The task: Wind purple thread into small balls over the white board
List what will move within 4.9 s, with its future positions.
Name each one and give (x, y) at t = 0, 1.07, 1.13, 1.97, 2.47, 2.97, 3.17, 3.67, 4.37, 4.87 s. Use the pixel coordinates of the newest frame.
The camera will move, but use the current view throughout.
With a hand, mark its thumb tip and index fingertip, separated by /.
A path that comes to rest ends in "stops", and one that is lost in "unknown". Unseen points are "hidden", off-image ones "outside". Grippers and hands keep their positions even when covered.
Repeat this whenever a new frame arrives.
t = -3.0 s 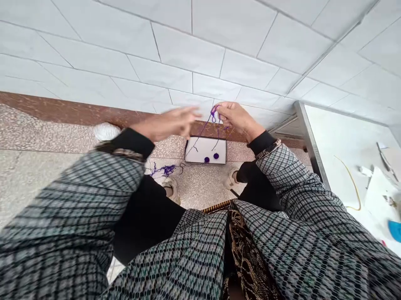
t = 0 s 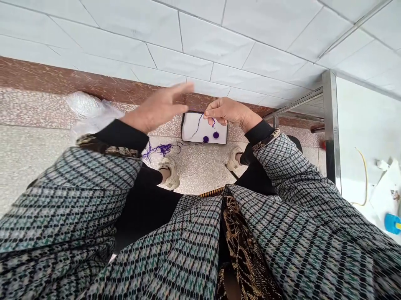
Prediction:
larger purple yarn ball: (216, 135) hidden hidden (208, 107) (204, 122) (217, 109) (222, 105) (227, 87) (226, 80) (220, 89)
loose purple thread: (197, 127) hidden hidden (155, 134) (157, 145) (164, 137) (166, 134) (217, 107) (215, 91) (208, 93)

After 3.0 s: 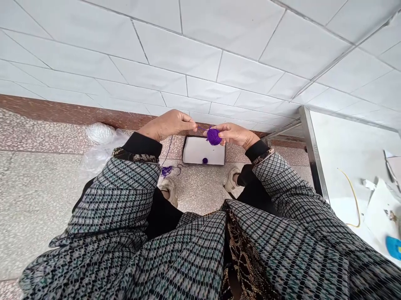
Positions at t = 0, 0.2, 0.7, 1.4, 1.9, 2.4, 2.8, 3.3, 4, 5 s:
larger purple yarn ball: (214, 137) (218, 134) (222, 119) (220, 115) (216, 123) (217, 123) (210, 139) (201, 136) (215, 106) (336, 52)
loose purple thread: (167, 163) (169, 159) (214, 134) (212, 123) (206, 125) (207, 125) (171, 169) (169, 172) (167, 167) (151, 108)
left hand: (198, 128)/(196, 133) (200, 124)/(198, 130) (211, 138)/(207, 144) (211, 124)/(211, 131) (208, 124)/(205, 132) (206, 125)/(202, 132) (204, 128)/(201, 134) (194, 131)/(191, 137) (195, 139)/(191, 144) outside
right hand: (216, 136)/(212, 136) (221, 132)/(218, 134) (219, 119)/(223, 115) (219, 120)/(224, 112) (215, 129)/(215, 119) (218, 129)/(217, 117) (213, 142)/(212, 129) (204, 139)/(201, 130) (213, 114)/(209, 99) (337, 56)/(346, 55)

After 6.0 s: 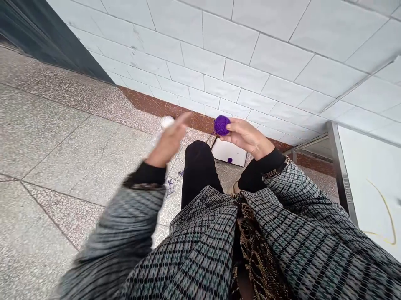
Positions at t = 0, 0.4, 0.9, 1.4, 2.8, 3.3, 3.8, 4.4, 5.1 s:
larger purple yarn ball: (222, 126) (228, 127) (233, 141) (234, 152) (318, 123) (272, 135) (233, 146) (235, 139) (235, 165)
loose purple thread: (174, 181) (227, 147) (225, 149) (224, 154) hidden hidden (189, 168) (230, 155) (226, 152)
left hand: (203, 126)/(206, 122) (224, 156)/(223, 161) (225, 152)/(223, 157) (223, 155)/(223, 161) unknown
right hand: (221, 127)/(220, 124) (225, 129)/(225, 124) (232, 144)/(230, 137) (232, 159)/(234, 150) (251, 129)/(252, 121) unknown

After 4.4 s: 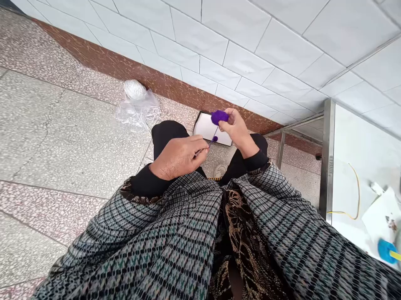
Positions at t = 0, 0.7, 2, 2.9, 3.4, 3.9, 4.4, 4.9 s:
larger purple yarn ball: (219, 118) (217, 151) (213, 134) (314, 104) (285, 108) (243, 113) (230, 99) (215, 124)
loose purple thread: (212, 137) (206, 135) (212, 142) hidden hidden (162, 153) (215, 123) (206, 132)
left hand: (205, 148)/(204, 154) (203, 133)/(198, 140) (212, 147)/(205, 154) unknown
right hand: (217, 123)/(221, 114) (219, 149)/(215, 135) (207, 138)/(212, 126) (285, 112)/(284, 116) unknown

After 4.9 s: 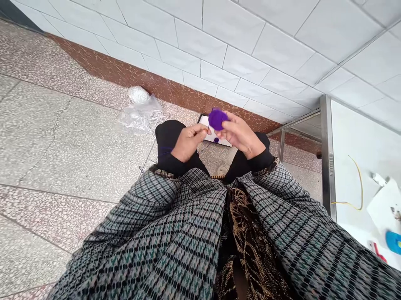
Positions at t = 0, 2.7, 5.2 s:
larger purple yarn ball: (217, 119) (213, 111) (202, 79)
loose purple thread: (209, 128) (215, 127) (199, 122)
left hand: (207, 131)/(209, 136) (216, 105)/(215, 114) (206, 74)/(206, 78)
right hand: (215, 124)/(213, 119) (218, 122)/(219, 125) (204, 83)/(203, 74)

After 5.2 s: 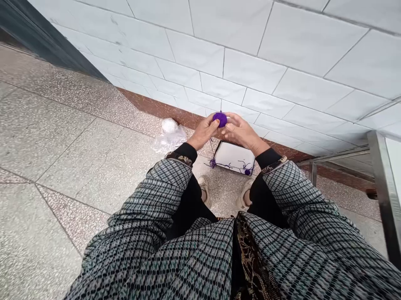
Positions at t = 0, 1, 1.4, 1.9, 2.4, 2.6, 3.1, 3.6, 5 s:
larger purple yarn ball: (219, 120) (292, 99) (232, 126) (238, 121) (235, 132) (236, 127) (252, 113) (262, 109) (229, 152)
loose purple thread: (214, 163) (196, 152) (214, 163) (211, 161) (211, 165) (211, 163) (215, 166) (213, 166) (226, 166)
left hand: (223, 116)/(225, 117) (178, 134)/(176, 138) (223, 129)/(226, 123) (227, 130)/(226, 127) (226, 132)/(225, 133) (224, 134)/(224, 138) (229, 149)/(231, 151) (227, 144)/(225, 147) (224, 150)/(221, 155)
right hand: (221, 125)/(221, 115) (294, 92)/(284, 89) (230, 124)/(229, 121) (237, 113)/(235, 118) (234, 123)/(228, 123) (236, 120)/(230, 121) (247, 108)/(254, 110) (257, 110)/(263, 108) (231, 154)/(228, 146)

